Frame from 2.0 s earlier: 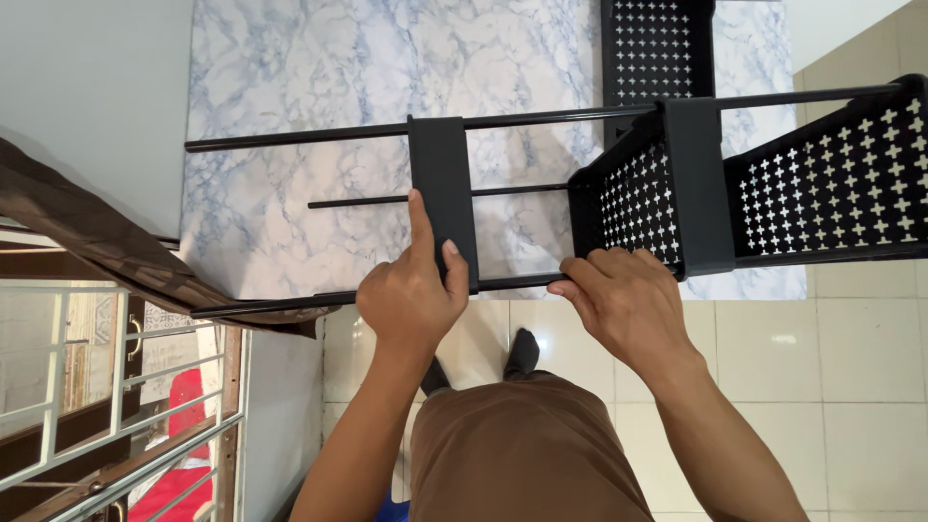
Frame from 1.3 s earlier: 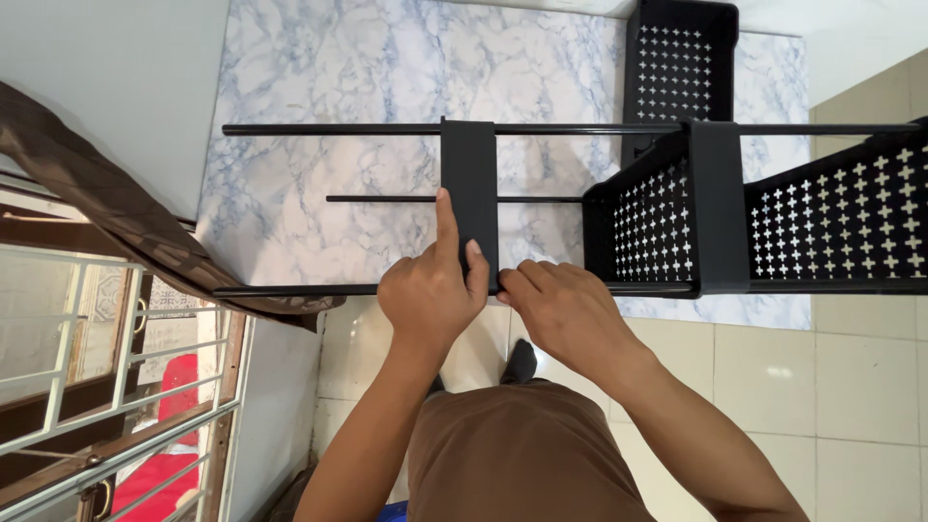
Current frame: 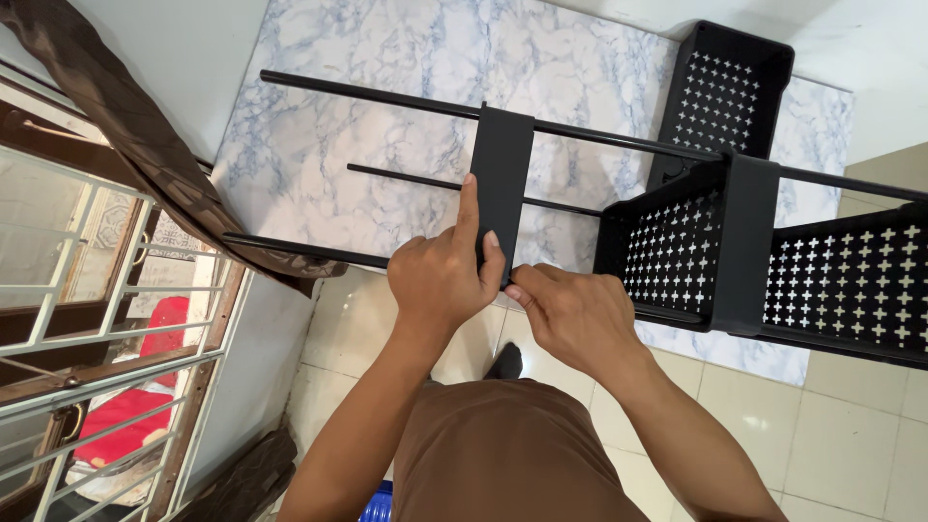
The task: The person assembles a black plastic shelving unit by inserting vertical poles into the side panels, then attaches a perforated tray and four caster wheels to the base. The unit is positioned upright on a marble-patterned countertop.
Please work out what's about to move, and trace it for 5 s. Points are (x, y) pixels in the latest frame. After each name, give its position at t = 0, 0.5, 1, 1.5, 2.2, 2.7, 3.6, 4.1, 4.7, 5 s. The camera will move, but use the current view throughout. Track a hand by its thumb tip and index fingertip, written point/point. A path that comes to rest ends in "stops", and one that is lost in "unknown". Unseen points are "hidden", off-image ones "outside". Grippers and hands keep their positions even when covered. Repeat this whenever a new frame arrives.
black plastic shelving unit with poles and baskets: (674, 246) (678, 250) (680, 252) (680, 262) (688, 266) (696, 264) (680, 247) (683, 226) stops
left hand: (484, 231)/(466, 173) (483, 230)/(467, 174) (482, 233)/(466, 176) (479, 250)/(466, 192) (475, 253)/(466, 196) (457, 262)/(450, 222) (460, 252)/(450, 209) (478, 232)/(453, 183) (482, 216)/(460, 162) (482, 216)/(460, 162)
right hand: (509, 288)/(528, 293) (530, 294)/(535, 277) (523, 292)/(536, 294) (506, 307)/(528, 308) (569, 323)/(584, 298) (575, 311)/(592, 317) (506, 301)/(521, 294) (557, 298)/(567, 262) (599, 312)/(610, 293) (594, 306)/(606, 287)

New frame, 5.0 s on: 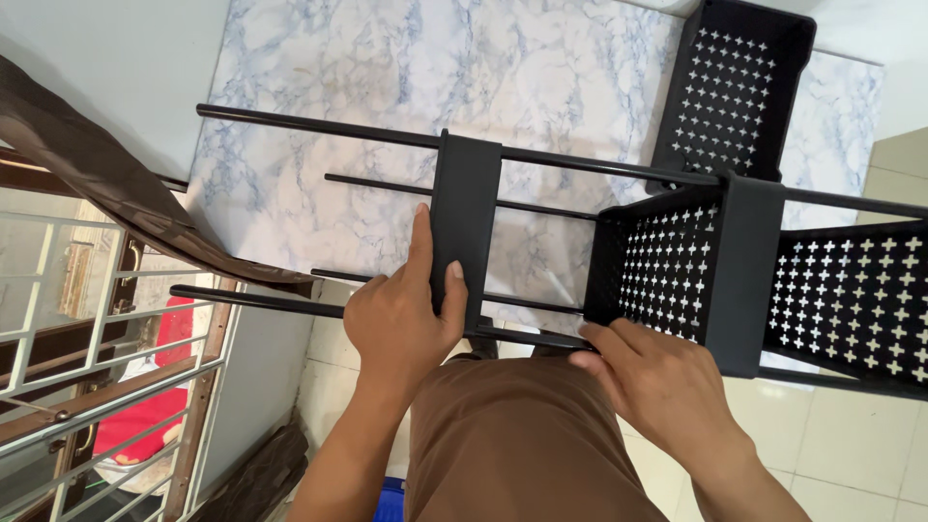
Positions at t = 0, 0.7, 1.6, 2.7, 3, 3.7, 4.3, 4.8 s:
right hand: (574, 355)/(588, 331) (480, 342)/(498, 334) (516, 347)/(522, 326) (579, 346)/(593, 340) (569, 350)/(579, 329) (479, 341)/(500, 339) (506, 346)/(521, 335) (528, 352)/(541, 322)

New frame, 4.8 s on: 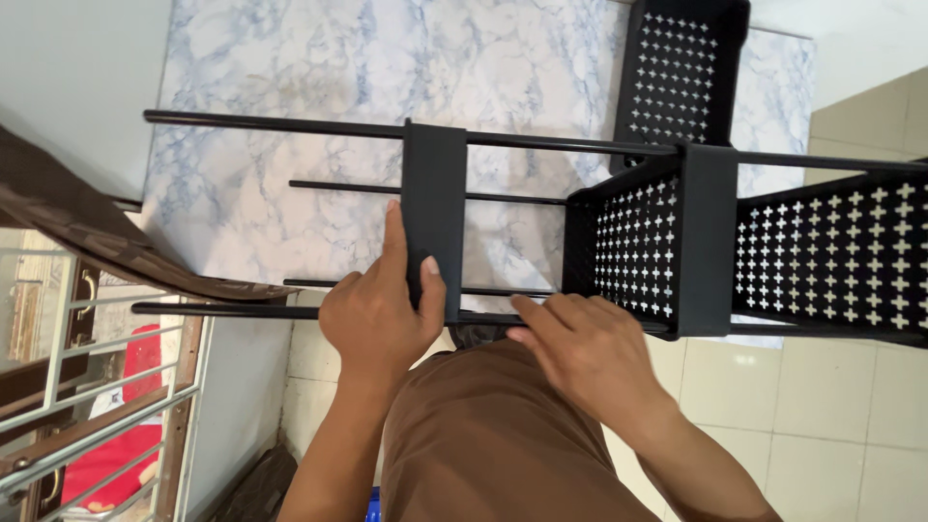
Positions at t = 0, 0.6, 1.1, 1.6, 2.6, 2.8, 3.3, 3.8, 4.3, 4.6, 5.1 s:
right hand: (512, 332)/(522, 302) (558, 329)/(572, 316) (459, 332)/(477, 319) (455, 330)/(474, 318) (515, 340)/(509, 305) (566, 331)/(572, 298) (565, 326)/(578, 316) (486, 339)/(486, 303) (464, 324)/(479, 318) (469, 332)/(470, 300) (484, 326)/(493, 312)

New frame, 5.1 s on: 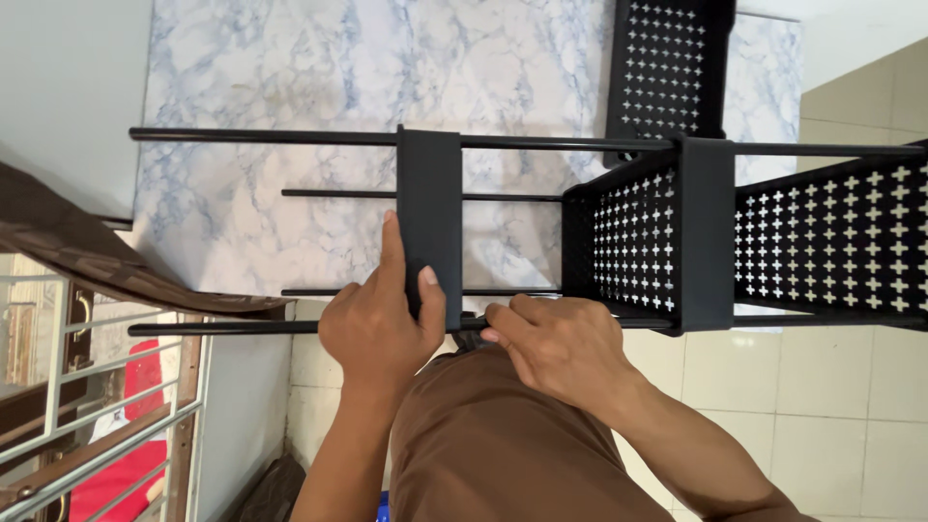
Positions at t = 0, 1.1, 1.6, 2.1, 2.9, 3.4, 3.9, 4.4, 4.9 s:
right hand: (489, 332)/(496, 317) (549, 335)/(556, 298) (565, 330)/(579, 310) (482, 344)/(484, 313) (464, 332)/(476, 324) (468, 337)/(477, 320) (465, 334)/(482, 323) (465, 333)/(477, 317) (473, 336)/(472, 309)

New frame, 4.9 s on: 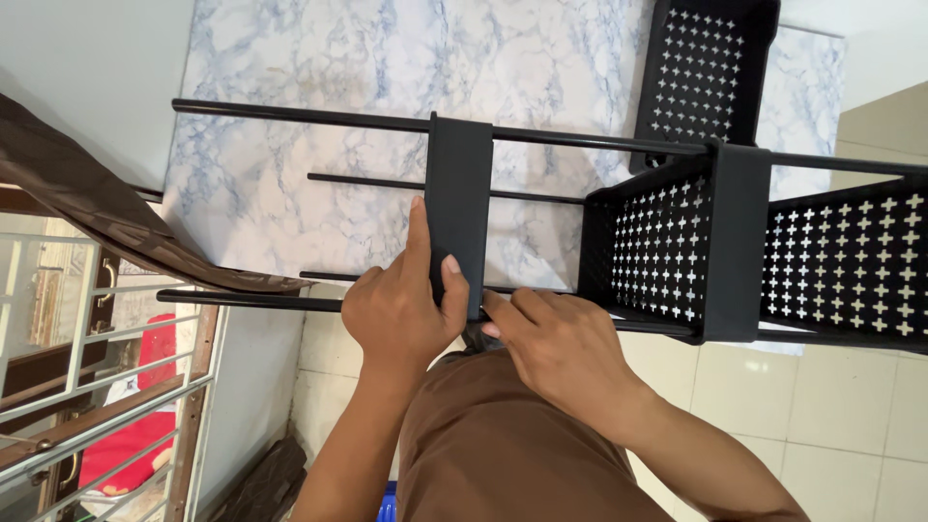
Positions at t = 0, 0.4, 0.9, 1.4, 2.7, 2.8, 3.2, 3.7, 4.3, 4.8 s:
right hand: (490, 329)/(491, 302) (501, 326)/(511, 312) (529, 327)/(529, 298) (550, 331)/(555, 295) (522, 336)/(533, 302) (502, 335)/(510, 305) (481, 325)/(506, 323) (489, 325)/(500, 305) (480, 321)/(514, 321) (491, 327)/(498, 304)

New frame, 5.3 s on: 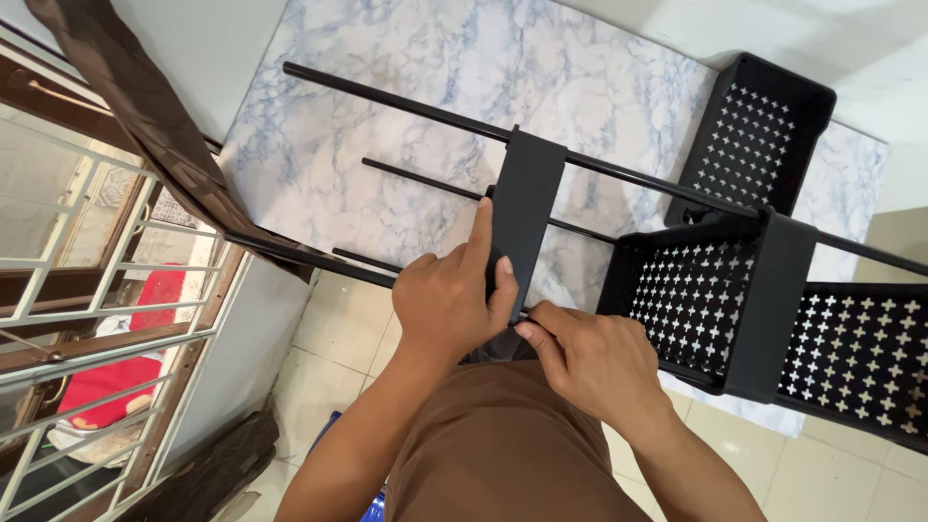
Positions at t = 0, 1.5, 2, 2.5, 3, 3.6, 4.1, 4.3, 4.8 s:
black plastic shelving unit with poles and baskets: (693, 299) (691, 300) (693, 297) (699, 292) (717, 291) (709, 347) (711, 375) (710, 381) (711, 350)
left hand: (498, 257)/(483, 195) (497, 255)/(484, 197) (497, 256)/(484, 197) (497, 255)/(484, 196) (497, 254)/(487, 198) (467, 313)/(459, 260) (459, 308)/(458, 262) (463, 311)/(462, 264) (478, 293)/(470, 238)
right hand: (522, 327)/(545, 333) (538, 328)/(555, 335) (575, 337)/(581, 337) (607, 352)/(623, 327) (603, 358)/(621, 347) (497, 386)/(516, 383) (514, 404)/(530, 377) (522, 411)/(538, 387) (496, 372)/(508, 362)

